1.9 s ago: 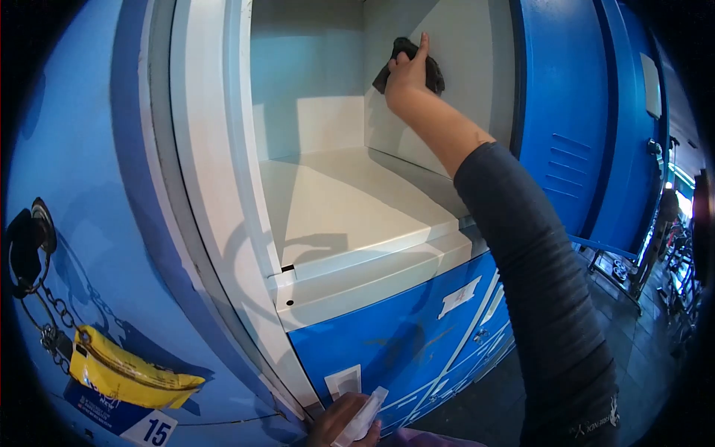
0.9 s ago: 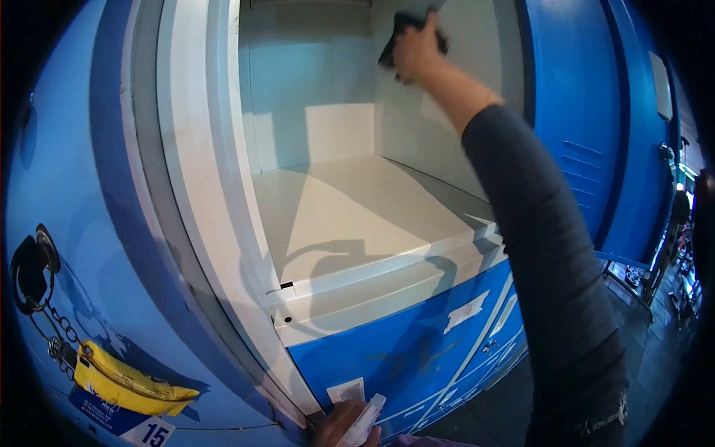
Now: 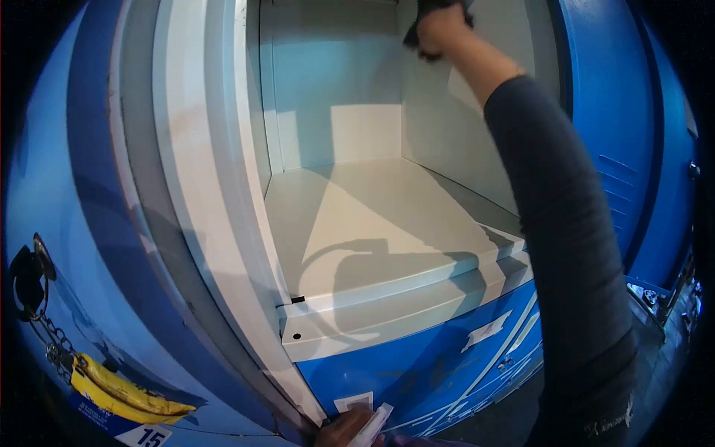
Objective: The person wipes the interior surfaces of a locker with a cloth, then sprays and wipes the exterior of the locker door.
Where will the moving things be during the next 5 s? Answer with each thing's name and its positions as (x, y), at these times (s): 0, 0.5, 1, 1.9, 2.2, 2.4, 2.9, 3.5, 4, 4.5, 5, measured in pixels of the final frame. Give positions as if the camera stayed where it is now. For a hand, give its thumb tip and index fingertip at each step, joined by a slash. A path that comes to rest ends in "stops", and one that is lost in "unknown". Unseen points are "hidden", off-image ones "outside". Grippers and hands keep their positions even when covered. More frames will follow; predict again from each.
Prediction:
dark cleaning cloth: (436, 20) (421, 68) (436, 3) outside (456, 76) (482, 139) (476, 442) (462, 439) (517, 437) (579, 403) (674, 192)
clear spray bottle with white trigger: (370, 429) (374, 426) (373, 426) (365, 437) (361, 444) outside outside outside (545, 433) (520, 403) outside
left hand: (378, 433)/(383, 410) (373, 434)/(381, 409) (378, 433)/(387, 410) (381, 439)/(388, 412) (380, 443)/(387, 419) outside/(385, 438) outside/(503, 443) outside (594, 395)/(608, 323) (556, 375)/(559, 313) outside
right hand: (427, 48)/(427, 23) (419, 88)/(417, 77) (430, 15)/outside (460, 14)/outside (452, 102)/(452, 83) (478, 165)/(479, 151) (497, 434)/(466, 432) (499, 445)/outside (546, 421)/(520, 422) (606, 393)/(592, 379) (641, 263)/(679, 196)

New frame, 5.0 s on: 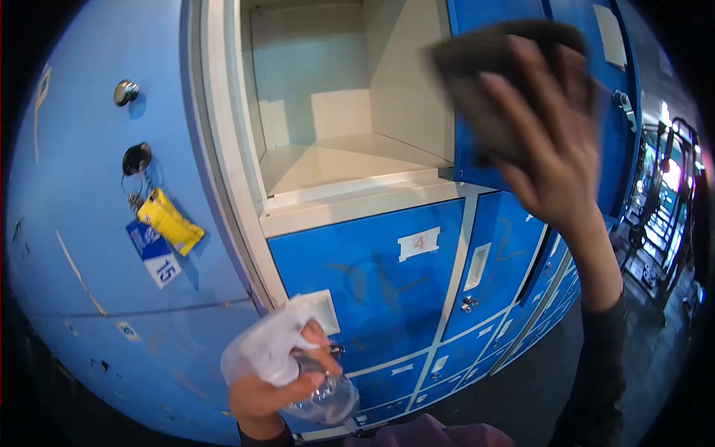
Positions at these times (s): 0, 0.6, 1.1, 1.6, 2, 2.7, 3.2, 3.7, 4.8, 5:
dark cleaning cloth: (505, 87) (410, 25) (425, 108) (409, 11) (427, 108) (416, 83) (393, 5) (386, 78) (381, 26) (375, 63)
clear spray bottle with white trigger: (295, 369) (307, 344) (313, 334) (312, 329) (311, 328) (318, 327) (320, 326) (317, 328) (330, 325) (324, 320)
left hand: (327, 378)/(313, 331) (332, 350)/(332, 318) (333, 345)/(332, 308) (333, 337)/(330, 310) (334, 332)/(328, 303) (334, 332)/(329, 303) (333, 336)/(330, 303) (335, 337)/(327, 302) (342, 336)/(334, 315) (342, 333)/(334, 315)
right hand: (503, 152)/(495, 84) (420, 54)/(425, 34) (435, 130)/(427, 102) (415, 17)/(423, 10) (431, 134)/(434, 118) (419, 106)/(419, 94) (391, 4)/outside (387, 95)/(386, 75) (374, 51)/(375, 41) (376, 70)/(377, 63)

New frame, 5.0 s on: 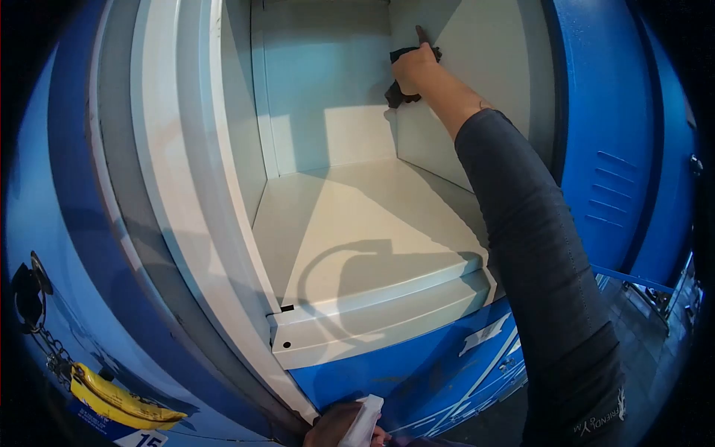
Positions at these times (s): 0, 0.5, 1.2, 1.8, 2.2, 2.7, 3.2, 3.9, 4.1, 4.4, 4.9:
dark cleaning cloth: (409, 74) (408, 17) (445, 8) (429, 48) (428, 33) (440, 42) (438, 45) (456, 15) (443, 62) (460, 18) (439, 105)
clear spray bottle with white trigger: (361, 425) (364, 423) (363, 425) (366, 429) (366, 425) (359, 436) (362, 434) (360, 438) (361, 439) (362, 436) (359, 442)
right hand: (411, 83)/(410, 74) (431, 23)/(430, 15) (439, 7)/outside (426, 66)/(414, 63) (417, 58)/(411, 45) (431, 55)/(428, 49) (423, 62)/(418, 53) (438, 41)/(431, 22) (431, 72)/(423, 55) outside (430, 114)/(427, 106)

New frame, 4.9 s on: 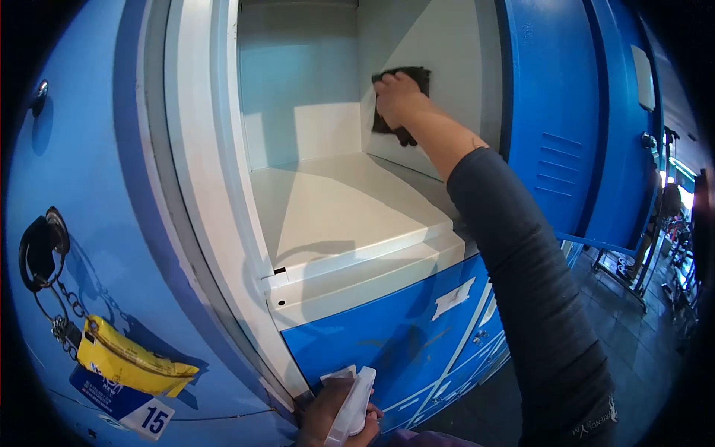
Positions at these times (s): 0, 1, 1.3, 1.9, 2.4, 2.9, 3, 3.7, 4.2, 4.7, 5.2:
dark cleaning cloth: (401, 101) (431, 61) (445, 110) (435, 106) (414, 39) (401, 36) (405, 14) (392, 28) (379, 87) (379, 37) (383, 24)
clear spray bottle with white trigger: (352, 411) (356, 418) (354, 420) (352, 418) (355, 412) (352, 403) (353, 400) (356, 400) (349, 399) (362, 388) (365, 388)
left hand: (370, 414)/(363, 378) (372, 424)/(373, 389) (371, 422)/(371, 386) (369, 422)/(369, 388) (371, 415)/(365, 378) (371, 416)/(360, 380) (369, 412)/(359, 376) (366, 410)/(361, 381) stops
right hand: (393, 109)/(390, 102) (434, 101)/(410, 51) (429, 143)/(418, 101) (422, 140)/(415, 96) (401, 73)/(394, 40) (398, 56)/(393, 49) (395, 33)/(396, 23) (384, 46)/(389, 36) (378, 93)/(377, 89) (382, 59)/(373, 50) (376, 44)/(372, 25)

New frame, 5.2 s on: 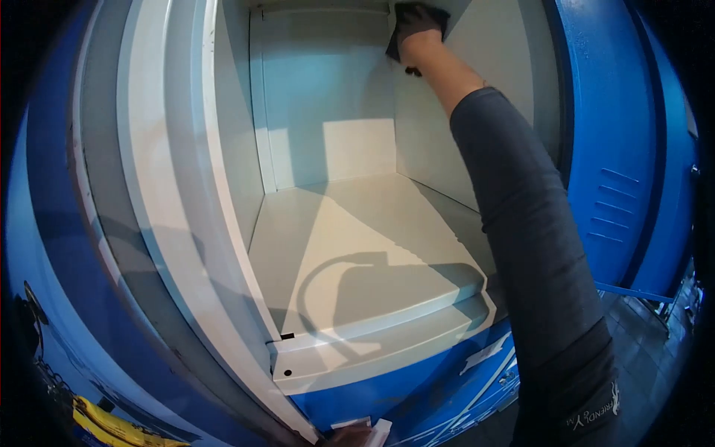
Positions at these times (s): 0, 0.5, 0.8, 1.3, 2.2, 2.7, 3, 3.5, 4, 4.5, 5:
dark cleaning cloth: (417, 31) (446, 18) (457, 21) (484, 161) outside outside outside outside outside outside (676, 136)
clear spray bottle with white trigger: (378, 435) (379, 443) outside outside outside outside outside outside (436, 435) outside hidden
left hand: outside/(376, 429) outside/(387, 431) outside/(387, 437) outside outside outside outside outside/(457, 442) (469, 394)/(423, 366) outside unknown
right hand: (411, 54)/(405, 33) (446, 11)/outside (455, 30)/outside (481, 196)/(468, 179) outside outside outside outside outside (466, 434)/outside unknown

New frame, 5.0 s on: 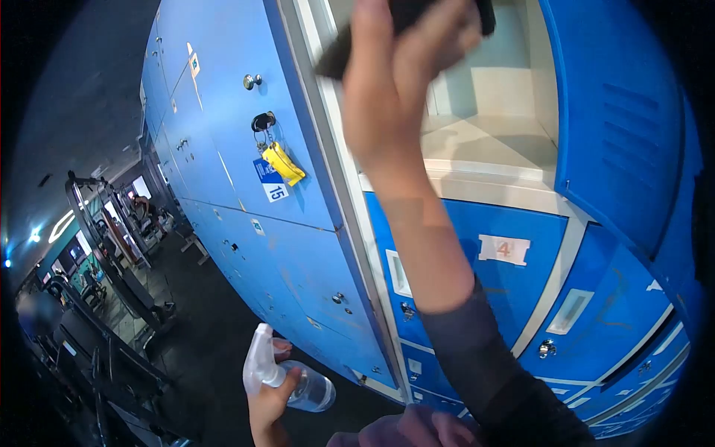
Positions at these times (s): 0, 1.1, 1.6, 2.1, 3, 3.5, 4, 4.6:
dark cleaning cloth: (404, 22) (393, 45) outside (386, 37) outside (398, 50) outside (386, 95)
clear spray bottle with white trigger: (286, 375) (266, 344) (274, 335) (282, 326) (252, 288) (277, 311) (285, 334) (306, 358)
left hand: (300, 371)/(274, 334) (277, 347)/(244, 316) (290, 340)/(265, 314) (293, 324)/(267, 300) (280, 304)/(265, 287) (292, 317)/(277, 297) (302, 339)/(288, 317) (321, 356)/(304, 325)
right hand: (380, 2)/outside (388, 23)/(400, 30) outside (377, 9)/(377, 16) outside (383, 21)/(388, 19) outside (379, 56)/(394, 60)

